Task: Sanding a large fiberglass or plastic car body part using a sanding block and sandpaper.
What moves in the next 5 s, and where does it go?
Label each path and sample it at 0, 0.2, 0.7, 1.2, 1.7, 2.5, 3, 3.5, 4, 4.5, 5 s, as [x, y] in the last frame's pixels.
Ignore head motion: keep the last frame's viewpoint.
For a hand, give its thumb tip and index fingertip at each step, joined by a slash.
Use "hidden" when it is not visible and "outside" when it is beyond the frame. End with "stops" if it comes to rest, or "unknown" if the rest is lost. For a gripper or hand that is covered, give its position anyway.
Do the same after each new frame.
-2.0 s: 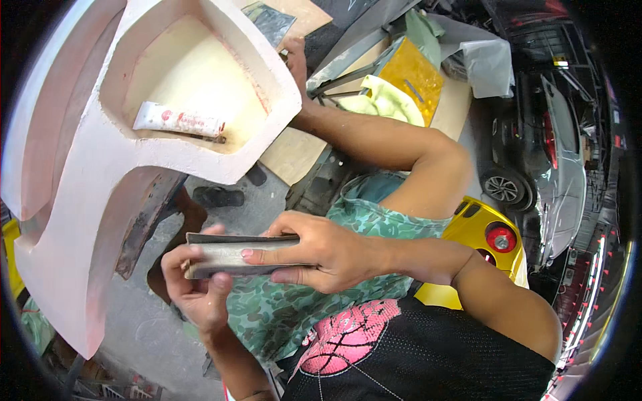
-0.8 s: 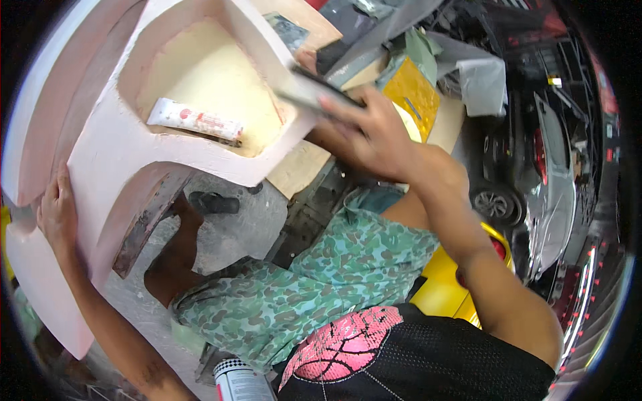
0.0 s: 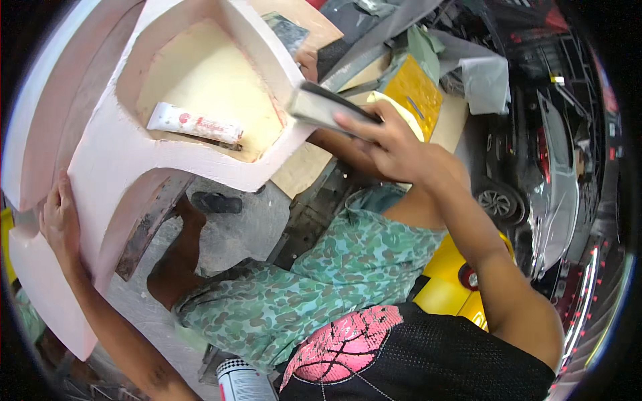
sanding block wrapped in sandpaper: [333, 110] [288, 46] [261, 31] [263, 43] [284, 70] [279, 0] [314, 105] [273, 34] [241, 9] [244, 7] [276, 23]
pale pink car fender panel: [112, 158] [101, 162] [101, 163] [106, 168] [107, 173] [111, 161] [112, 164] [117, 167] [116, 167] [118, 164] [127, 158]
left hand: [60, 180]/[55, 179] [55, 186]/[53, 183] [60, 186]/[59, 190] [64, 183]/[57, 191] [67, 181]/[59, 191] [68, 177]/[60, 188] [66, 180]/[59, 190] [73, 180]/[64, 192] [72, 182]/[62, 193] [72, 180]/[63, 194] [79, 171]/[66, 186]
right hand: [345, 130]/[326, 109] [308, 87]/[293, 63] [281, 75]/[270, 49] [279, 73]/[271, 49] [299, 97]/[289, 68] [285, 22]/[287, 16] [323, 134]/[310, 102] [284, 59]/[276, 36] [251, 34]/[246, 12] [253, 25]/[244, 4] [275, 35]/[266, 15]

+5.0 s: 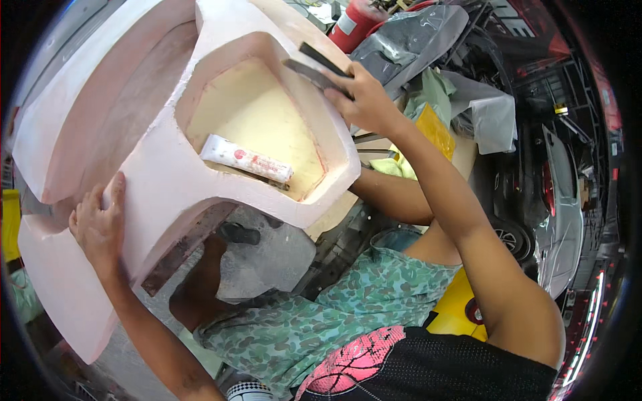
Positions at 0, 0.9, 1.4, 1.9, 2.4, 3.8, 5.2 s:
sanding block wrapped in sandpaper: [319, 71] [292, 41] [344, 102] [335, 118] [348, 172] [241, 209] [247, 190]
pale pink car fender panel: [169, 178] [154, 177] [161, 167] [146, 174] [141, 163] [140, 165] [156, 180]
left hand: [118, 181]/[97, 191] [108, 184]/[92, 193] [108, 184]/[94, 194] [103, 184]/[88, 188] [97, 183]/[84, 180] [103, 184]/[85, 185] [118, 222]/[96, 202]
right hand: [318, 83]/[310, 62] [305, 66]/[295, 47] [342, 134]/[336, 107] [349, 156]/[343, 128] [348, 222]/[339, 187] [287, 228]/[253, 213] [276, 218]/[257, 194]

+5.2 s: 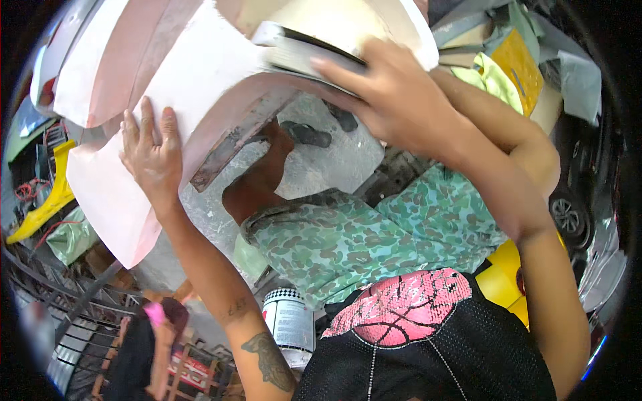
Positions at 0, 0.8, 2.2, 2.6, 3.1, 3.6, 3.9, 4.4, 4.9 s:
sanding block wrapped in sandpaper: [316, 62] [274, 39] [303, 48] [303, 52] [276, 50] [254, 42] [315, 66] [281, 54] [260, 57]
pale pink car fender panel: [213, 65] hidden [202, 56] [203, 56] [196, 60] [202, 62] [206, 64] [204, 61] [193, 74]
right hand: [348, 97]/[327, 67] [312, 71]/[297, 46] [361, 90]/[331, 56] [340, 87]/[310, 59] [319, 83]/[284, 53] [300, 77]/[269, 51] [346, 101]/[318, 67] [314, 88]/[284, 59] [297, 90]/[266, 60]

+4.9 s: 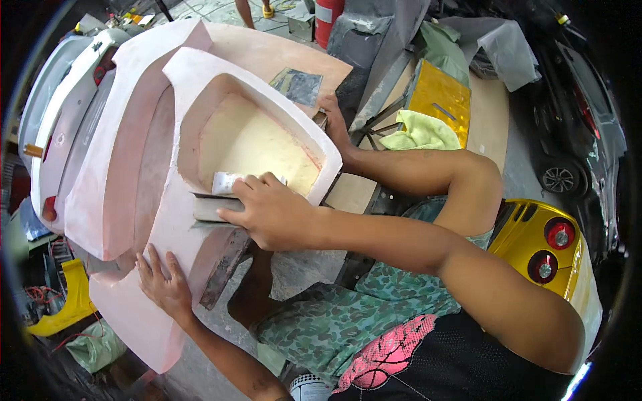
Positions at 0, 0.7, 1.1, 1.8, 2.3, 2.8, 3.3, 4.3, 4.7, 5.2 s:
sanding block wrapped in sandpaper: [223, 211] [281, 213] [257, 129] [322, 216] [296, 208] [218, 194] [182, 153] [172, 146] [176, 174] [219, 210]
pale pink car fender panel: [183, 221] [191, 211] [190, 212] [188, 212] [186, 210] [187, 220] [197, 215] hidden hidden [189, 226]
left hand: [169, 255]/[150, 245] [172, 249]/[151, 240] [178, 250]/[153, 238] [165, 271]/[140, 268] [150, 283]/[128, 286] [153, 280]/[131, 283] [156, 280]/[133, 284] unknown
right hand: [254, 228]/[227, 212] [300, 229]/[272, 215] [273, 162]/[268, 138] [348, 230]/[323, 213] [325, 226]/[296, 212] [242, 206]/[221, 195] [199, 178]/[187, 167] [188, 158]/[177, 148] [194, 164]/[176, 157] [250, 210]/[218, 216]

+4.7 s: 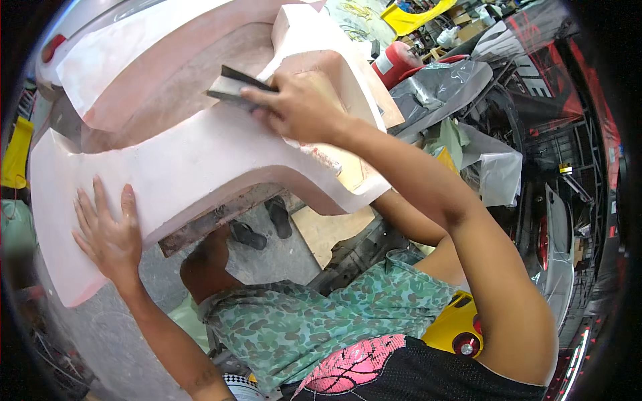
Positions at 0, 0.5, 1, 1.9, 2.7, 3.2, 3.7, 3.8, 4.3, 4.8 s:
sanding block wrapped in sandpaper: [244, 90] [282, 152] [262, 231] [123, 184] [211, 128] [147, 141] [54, 240] [117, 236] [290, 258] [403, 207]
pale pink car fender panel: hidden [222, 148] [223, 147] [219, 143] [228, 143] [214, 138] [213, 147] [210, 152] [210, 152] [201, 155]
right hand: [271, 96]/[257, 76] [309, 172]/[280, 156] [289, 244]/[266, 243] [346, 190]/[345, 178] [347, 187]/[344, 184] [338, 188]/[336, 185] [340, 200]/[340, 183] [328, 238]/[332, 201] [330, 277]/[306, 258] [419, 232]/[405, 195]

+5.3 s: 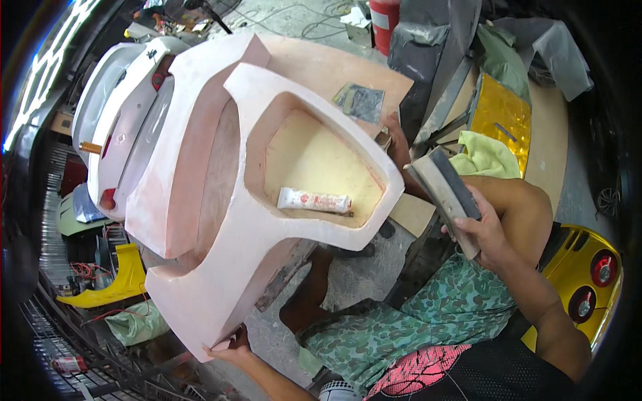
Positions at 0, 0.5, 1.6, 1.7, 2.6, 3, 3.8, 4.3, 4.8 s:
sanding block wrapped in sandpaper: [446, 200] [453, 194] [410, 212] [399, 237] [391, 264] [391, 261] [389, 272] [374, 296] [367, 289]
pale pink car fender panel: [246, 231] [261, 232] [302, 228] [303, 236] [292, 222] stops
left hand: [202, 345]/[213, 329] [206, 360]/[209, 344] [271, 380]/[271, 358] [276, 385]/[274, 358] [257, 289]/[224, 293] [354, 280]/[343, 263] [374, 289]/[359, 275] [361, 302]/[337, 282] [343, 303]/[318, 281]
right hand: [457, 220]/[454, 188] [460, 205]/[453, 183] [419, 235]/[412, 208] [405, 262]/[401, 224] [408, 286]/[405, 244] [412, 279]/[409, 240] [404, 286]/[387, 260] [405, 295]/[379, 278] [387, 306]/[369, 288]

